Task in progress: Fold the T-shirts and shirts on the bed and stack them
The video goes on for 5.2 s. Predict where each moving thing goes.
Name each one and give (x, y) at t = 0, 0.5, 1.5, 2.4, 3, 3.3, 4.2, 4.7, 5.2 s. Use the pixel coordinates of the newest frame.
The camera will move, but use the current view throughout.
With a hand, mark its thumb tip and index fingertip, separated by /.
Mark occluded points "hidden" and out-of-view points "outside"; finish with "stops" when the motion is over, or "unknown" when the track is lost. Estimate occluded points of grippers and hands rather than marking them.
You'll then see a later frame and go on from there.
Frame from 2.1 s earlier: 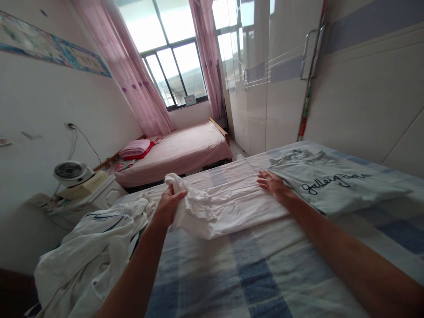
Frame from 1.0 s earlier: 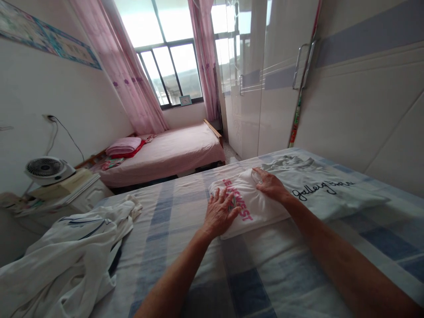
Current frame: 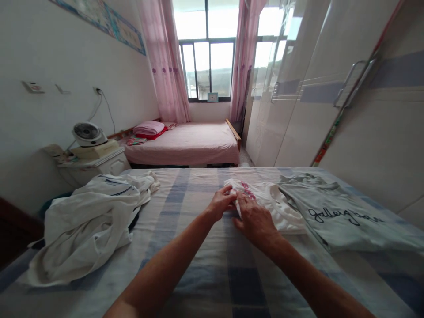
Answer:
white T-shirt with pink lettering and colorful print: (264, 203) (256, 200) (213, 205) stops
left hand: (240, 196)/(235, 186) (219, 192)/(220, 185) (187, 224)/(192, 222) (193, 192)/(190, 198) (195, 201)/(190, 210) (201, 196)/(199, 191) (208, 192)/(202, 184) (215, 204)/(212, 191) (197, 211)/(193, 200)
right hand: (236, 214)/(234, 196) (258, 178)/(254, 176) (255, 218)/(241, 207) (237, 199)/(236, 193) (237, 201)/(234, 193) (230, 202)/(228, 192) (212, 193)/(214, 184) (214, 202)/(213, 194) (232, 203)/(235, 196)

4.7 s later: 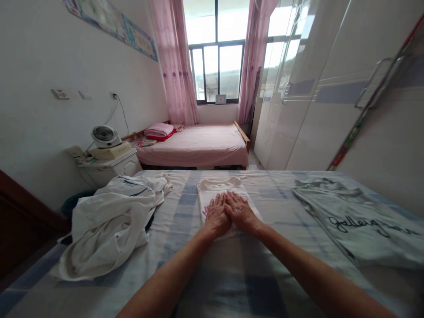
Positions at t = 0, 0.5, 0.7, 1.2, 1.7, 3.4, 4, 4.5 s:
white T-shirt with pink lettering and colorful print: (227, 205) (227, 205) (227, 205) (223, 204) (239, 209) (359, 254) stops
white T-shirt with dark bow print: (111, 225) (111, 225) (111, 225) (111, 225) (111, 225) (111, 225) (111, 225) (120, 218)
left hand: (227, 208)/(224, 194) (211, 214)/(205, 203) (226, 237)/(230, 217) (217, 219)/(220, 210) (215, 216)/(221, 207) (218, 217)/(221, 224) (139, 189)/(133, 189) (112, 190)/(113, 196)
right hand: (227, 206)/(225, 197) (245, 207)/(248, 200) (261, 199)/(257, 199) (227, 218)/(223, 230) (251, 201)/(253, 197) (321, 196)/(326, 184) (260, 212)/(257, 203) (259, 213)/(256, 207)

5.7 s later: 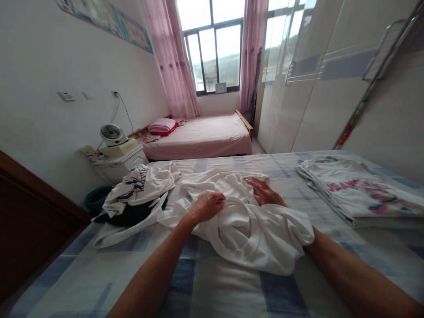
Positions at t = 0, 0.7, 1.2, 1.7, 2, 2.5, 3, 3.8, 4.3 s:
white T-shirt with dark bow print: (242, 221) (257, 180) (243, 176) (235, 188) (236, 188) (243, 207) (252, 226) (245, 219) (246, 221)
left hand: (224, 204)/(226, 207) (183, 161)/(183, 159) (176, 163)/(175, 161) (214, 207)/(214, 191) (209, 197)/(211, 198) (196, 175)/(199, 182) (225, 223)/(228, 215) (195, 184)/(193, 189) (198, 183)/(194, 184)
right hand: (256, 196)/(247, 182) (324, 146)/(325, 144) (292, 124)/(291, 119) (267, 202)/(266, 188) (275, 191)/(268, 190) (301, 169)/(285, 170) (276, 185)/(279, 185) (289, 181)/(285, 176) (285, 176)/(284, 174)

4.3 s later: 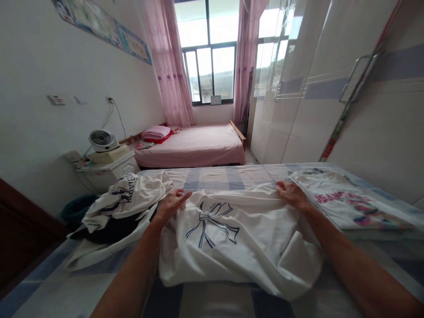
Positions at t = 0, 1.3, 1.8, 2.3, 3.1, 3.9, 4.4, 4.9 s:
white T-shirt with dark bow print: (238, 234) (236, 207) (232, 213) (232, 211) (232, 211) (244, 250) (237, 247) (237, 219)
left hand: (189, 194)/(185, 194) (182, 151)/(181, 150) (180, 222)/(183, 215) (176, 217)/(177, 221) (161, 210)/(161, 212) (171, 207)/(169, 202) (164, 196)/(165, 199) (177, 172)/(176, 169)
right hand: (276, 187)/(275, 185) (276, 138)/(276, 136) (279, 203)/(276, 197) (280, 202)/(279, 200) (298, 193)/(295, 193) (280, 187)/(274, 179) (283, 174)/(278, 174) (281, 162)/(284, 158)

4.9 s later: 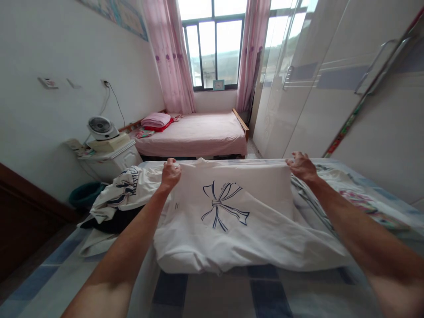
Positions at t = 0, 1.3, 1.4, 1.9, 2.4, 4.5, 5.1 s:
white T-shirt with dark bow print: (238, 215) (236, 221) (236, 221) (239, 218) (241, 216) (238, 128) (231, 190)
left hand: (180, 166)/(179, 163) (198, 204)/(197, 194) (198, 204)/(197, 193) (198, 203)/(197, 194) (186, 202)/(186, 202) (155, 111)/(150, 99) (180, 200)/(178, 192)
right hand: (286, 159)/(289, 155) (294, 204)/(298, 212) (291, 207)/(297, 209) (291, 210)/(298, 215) (301, 202)/(303, 201) (329, 116)/(331, 107) (298, 200)/(297, 195)

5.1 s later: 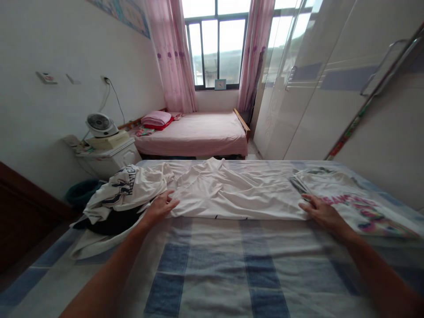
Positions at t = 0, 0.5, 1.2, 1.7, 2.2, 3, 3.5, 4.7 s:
white T-shirt with dark bow print: (232, 192) (236, 195) (234, 194) (240, 194) (239, 216) (236, 217) (235, 215) (229, 216)
left hand: (178, 201)/(176, 192) (181, 197)/(179, 192) (189, 194)/(186, 194) (173, 189)/(172, 190) (175, 228)/(177, 234) (197, 190)/(195, 182) stops
right hand: (302, 204)/(300, 199) (308, 202)/(303, 199) (294, 196)/(295, 199) (344, 205)/(339, 201) unknown

